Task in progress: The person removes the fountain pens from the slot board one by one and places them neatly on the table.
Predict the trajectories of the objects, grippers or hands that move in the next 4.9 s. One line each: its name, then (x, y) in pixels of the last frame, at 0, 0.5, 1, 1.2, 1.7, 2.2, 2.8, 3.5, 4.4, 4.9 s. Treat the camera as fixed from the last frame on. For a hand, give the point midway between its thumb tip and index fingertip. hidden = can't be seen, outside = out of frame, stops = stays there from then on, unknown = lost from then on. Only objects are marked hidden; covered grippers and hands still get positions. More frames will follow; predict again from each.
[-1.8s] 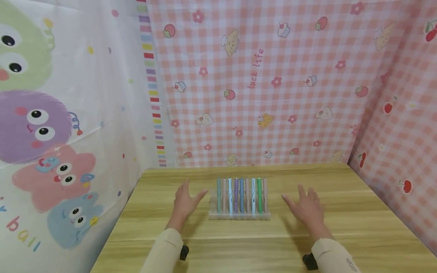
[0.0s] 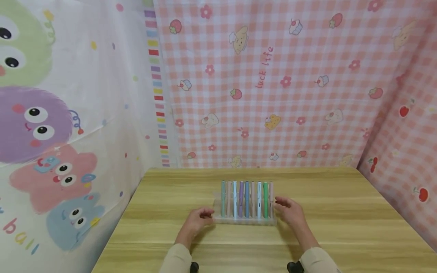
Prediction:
pale pink fountain pen: (272, 199) (272, 200) (272, 200) (272, 200) (282, 196) (291, 201) (289, 208) (291, 211) (285, 218) (285, 218)
right hand: (271, 198) (268, 199) (268, 200) (268, 198) (277, 192) (285, 197) (282, 204) stops

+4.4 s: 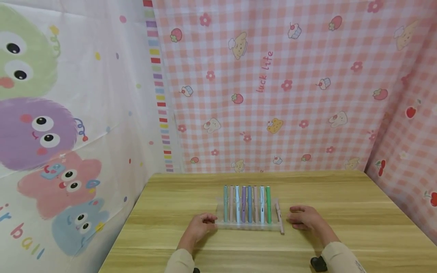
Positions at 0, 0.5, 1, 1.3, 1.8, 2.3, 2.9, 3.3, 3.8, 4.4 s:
bright green fountain pen: (269, 204) (269, 204) (269, 204) (269, 204) (269, 204) (269, 204) (268, 204) (269, 203) (279, 193) (293, 204)
right hand: (285, 209) (285, 208) (284, 206) (281, 205) (273, 204) (267, 204) (265, 205) (266, 201) (275, 190) (289, 201)

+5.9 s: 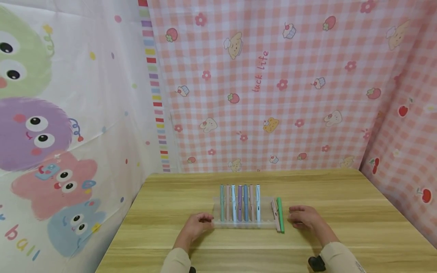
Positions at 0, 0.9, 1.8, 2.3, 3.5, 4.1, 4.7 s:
light blue fountain pen: (258, 202) (258, 202) (258, 202) (258, 202) (261, 198) (281, 187) (295, 201)
right hand: (285, 209) (284, 207) (270, 202) (261, 203) (258, 195) (277, 183) (290, 197)

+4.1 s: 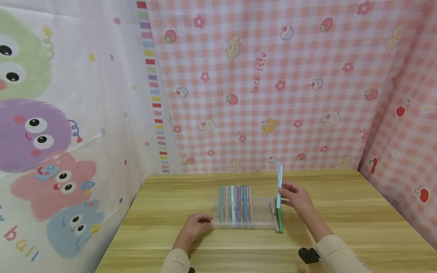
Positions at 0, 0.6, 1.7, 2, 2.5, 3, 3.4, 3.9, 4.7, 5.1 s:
light blue fountain pen: (279, 187) (294, 201) (288, 213) (287, 214) (285, 212) (285, 214) stops
right hand: (275, 184) (289, 198) (284, 209) (284, 209) (284, 209) (284, 208) (284, 203) (278, 196) (260, 201) (253, 202)

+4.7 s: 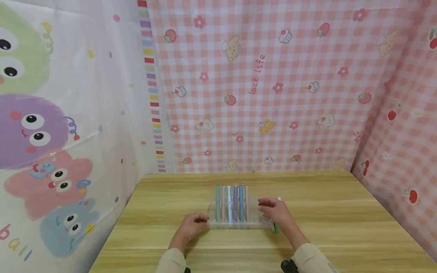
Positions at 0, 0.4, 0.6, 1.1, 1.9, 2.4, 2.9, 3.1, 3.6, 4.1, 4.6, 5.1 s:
pale pink fountain pen: (247, 203) (247, 203) (247, 203) (247, 204) (250, 199) (265, 190) (280, 191) (284, 194) (291, 203) (291, 210) (291, 213) (289, 214)
right hand: (256, 201) (249, 202) (248, 202) (245, 203) (248, 195) (262, 184) (276, 186) (280, 190) (287, 200) (287, 206) stops

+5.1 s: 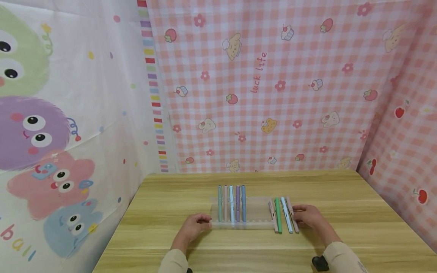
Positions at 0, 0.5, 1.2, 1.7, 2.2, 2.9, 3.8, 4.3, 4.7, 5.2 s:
right hand: (288, 209) (289, 208) (288, 199) (279, 188) (268, 188) (256, 192) (246, 202) (242, 203) stops

